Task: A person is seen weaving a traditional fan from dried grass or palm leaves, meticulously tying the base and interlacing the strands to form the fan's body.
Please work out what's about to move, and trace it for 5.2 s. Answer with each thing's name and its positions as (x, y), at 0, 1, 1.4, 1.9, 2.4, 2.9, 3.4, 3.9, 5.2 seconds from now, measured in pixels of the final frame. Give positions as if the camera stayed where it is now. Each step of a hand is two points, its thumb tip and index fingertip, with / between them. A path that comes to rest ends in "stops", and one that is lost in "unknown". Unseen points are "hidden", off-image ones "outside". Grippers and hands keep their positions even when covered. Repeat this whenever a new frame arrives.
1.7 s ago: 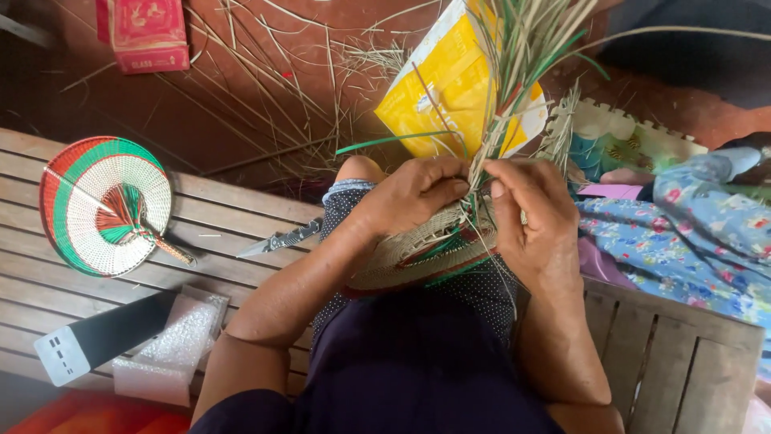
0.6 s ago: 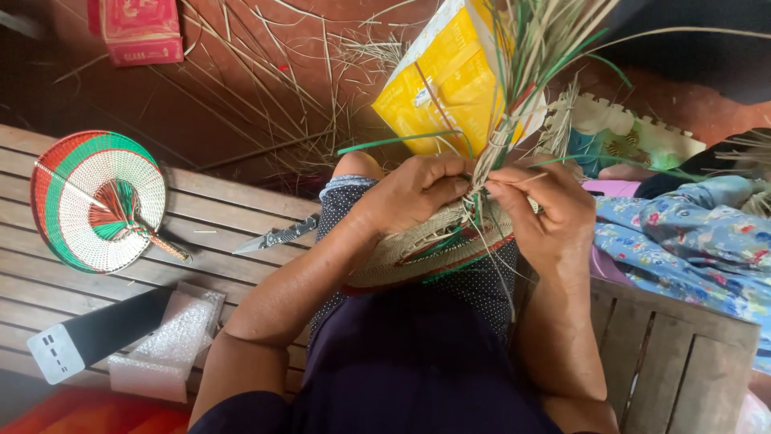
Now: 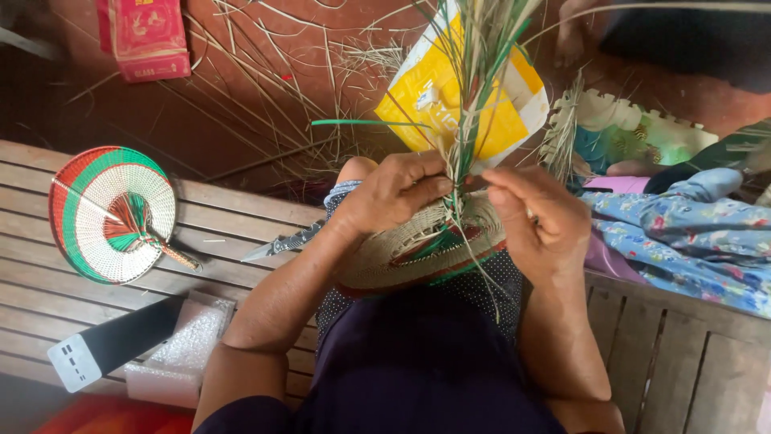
unfinished woven palm fan with loose strands: (438, 234) (439, 237) (437, 239) (437, 240) (437, 242) (445, 242) (443, 236) (392, 227) (413, 242)
left hand: (450, 189)/(451, 200) (454, 196)/(449, 208) (457, 196)/(451, 208) (456, 196)/(450, 209) (459, 198)/(459, 209) (461, 204)/(458, 219) (457, 192)/(445, 213) (363, 190)/(358, 182) (424, 192)/(405, 221)
right hand: (498, 188)/(485, 170) (480, 198)/(463, 177) (459, 210)/(452, 199) (462, 208)/(454, 200) (457, 207)/(448, 192) (477, 191)/(460, 191) (504, 186)/(493, 171) (411, 187)/(396, 176) (450, 195)/(432, 189)

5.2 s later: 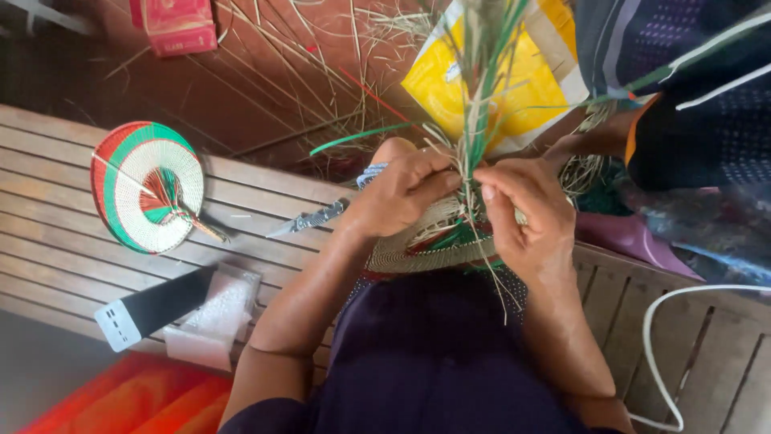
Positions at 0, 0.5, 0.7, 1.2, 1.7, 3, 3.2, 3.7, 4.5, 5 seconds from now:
unfinished woven palm fan with loose strands: (448, 229) (453, 225) (456, 223) (459, 225) (468, 226) (461, 223) (460, 221) (470, 222) stops
left hand: (465, 175)/(442, 206) (467, 174)/(473, 182) (478, 173)/(492, 175) (472, 175)/(491, 174) (478, 178)/(484, 183) (476, 173)/(491, 179) (480, 170)/(488, 176) (490, 178)/(485, 183) (484, 169)/(489, 183) (491, 175)/(499, 184)
right hand: (492, 179)/(473, 172) (507, 176)/(489, 165) (495, 169)/(479, 144) (485, 198)/(475, 189) (502, 147)/(496, 138) (488, 186)/(472, 181) (487, 198)/(477, 190) (506, 179)/(504, 171) (533, 161)/(514, 138) (537, 173)/(517, 166)

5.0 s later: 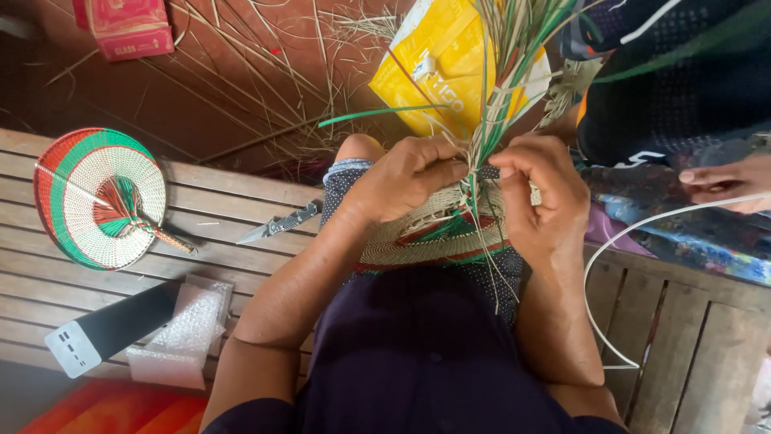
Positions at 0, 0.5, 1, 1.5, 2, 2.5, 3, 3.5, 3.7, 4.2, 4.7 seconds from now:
right hand: (507, 164)/(486, 159) (478, 159)/(462, 131) (506, 157)/(492, 132) (487, 171)/(473, 166) (481, 146)/(470, 142) (479, 145)/(476, 139) (479, 161)/(505, 148) (492, 157)/(506, 152) (497, 160)/(487, 152) (475, 176)/(463, 169) (508, 160)/(493, 144)

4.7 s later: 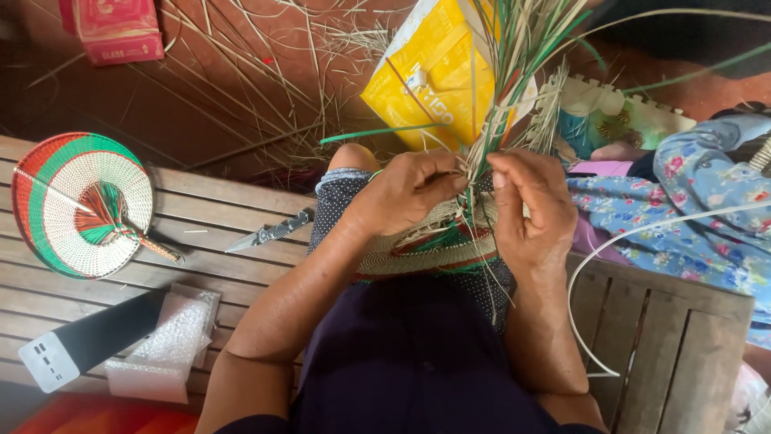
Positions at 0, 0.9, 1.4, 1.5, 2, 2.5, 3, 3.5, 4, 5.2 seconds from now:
unfinished woven palm fan with loose strands: (443, 233) (443, 233) (444, 230) (444, 231) (443, 232) (444, 229) (444, 228) (448, 225) (432, 231) (420, 232)
left hand: (457, 186)/(462, 192) (465, 185)/(472, 189) (458, 183)/(470, 180) (460, 182)/(473, 180) (458, 181)/(468, 187) (463, 182)/(469, 187) (459, 179)/(464, 190) (467, 166)/(481, 168) (463, 181)/(458, 183) (439, 183)/(442, 181)
right hand: (504, 172)/(490, 156) (466, 162)/(466, 128) (511, 169)/(509, 163) (493, 170)/(496, 168) (495, 163)/(494, 165) (503, 168)/(497, 147) (504, 163)/(500, 150) (504, 149)/(521, 135) (489, 165)/(508, 157) (458, 203)/(467, 209)

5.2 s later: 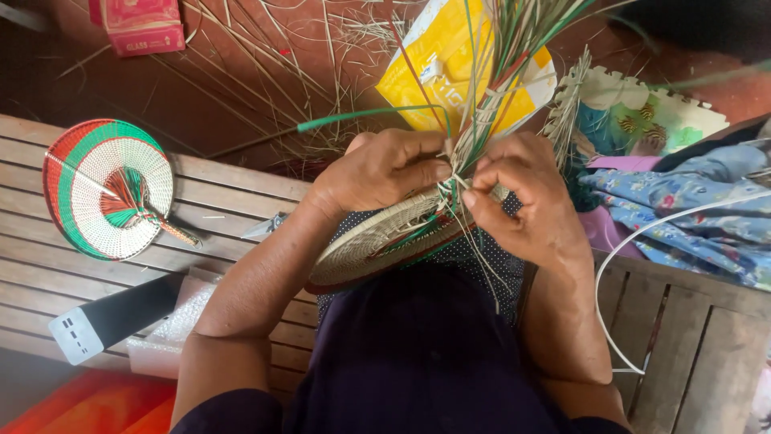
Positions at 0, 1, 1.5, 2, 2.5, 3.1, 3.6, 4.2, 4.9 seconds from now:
unfinished woven palm fan with loose strands: (425, 222) (424, 227) (426, 225) (428, 222) (430, 224) (436, 221) (444, 221) (428, 223) (423, 228)
left hand: (446, 172)/(449, 171) (452, 178)/(440, 188) (453, 177)/(455, 175) (454, 175)/(463, 167) (462, 173)/(471, 162) (456, 187)/(459, 172) (468, 187)/(455, 183) (444, 172)/(436, 181) (433, 188)/(449, 169)
right hand: (464, 192)/(473, 198) (451, 199)/(462, 195) (455, 194)/(466, 194) (450, 221)/(447, 230) (448, 196)/(462, 190) (490, 190)/(478, 193) (518, 192)/(513, 169) (478, 209)/(477, 218) (454, 125)/(467, 129)

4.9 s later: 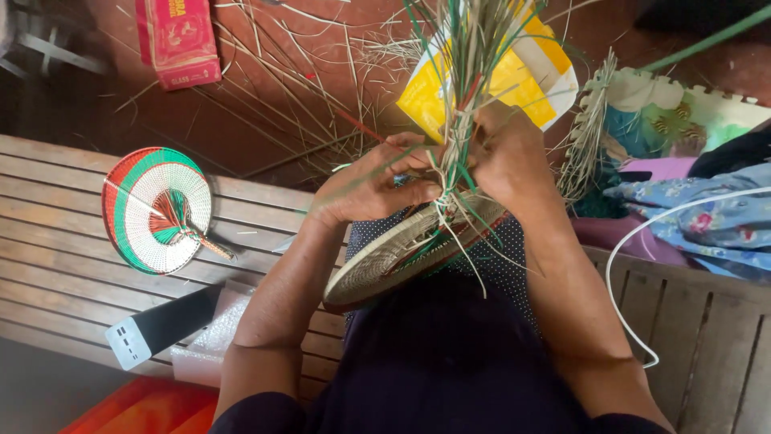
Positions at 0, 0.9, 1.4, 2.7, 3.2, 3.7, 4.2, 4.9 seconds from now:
unfinished woven palm fan with loose strands: (429, 234) (421, 227) (422, 226) (449, 223) stops
left hand: (435, 194)/(450, 176) (433, 179)/(437, 172) (431, 178)/(435, 180) (457, 174)/(447, 187) (455, 178)/(428, 199) (454, 177)/(433, 197) (455, 184)/(443, 199) (465, 183)/(449, 168)
right hand: (457, 134)/(470, 137) (458, 157)/(438, 135) (449, 180)/(454, 171) (465, 174)/(447, 167) (496, 156)/(473, 144) (479, 155)/(473, 143) (465, 151)/(447, 151) (456, 200)/(472, 191)

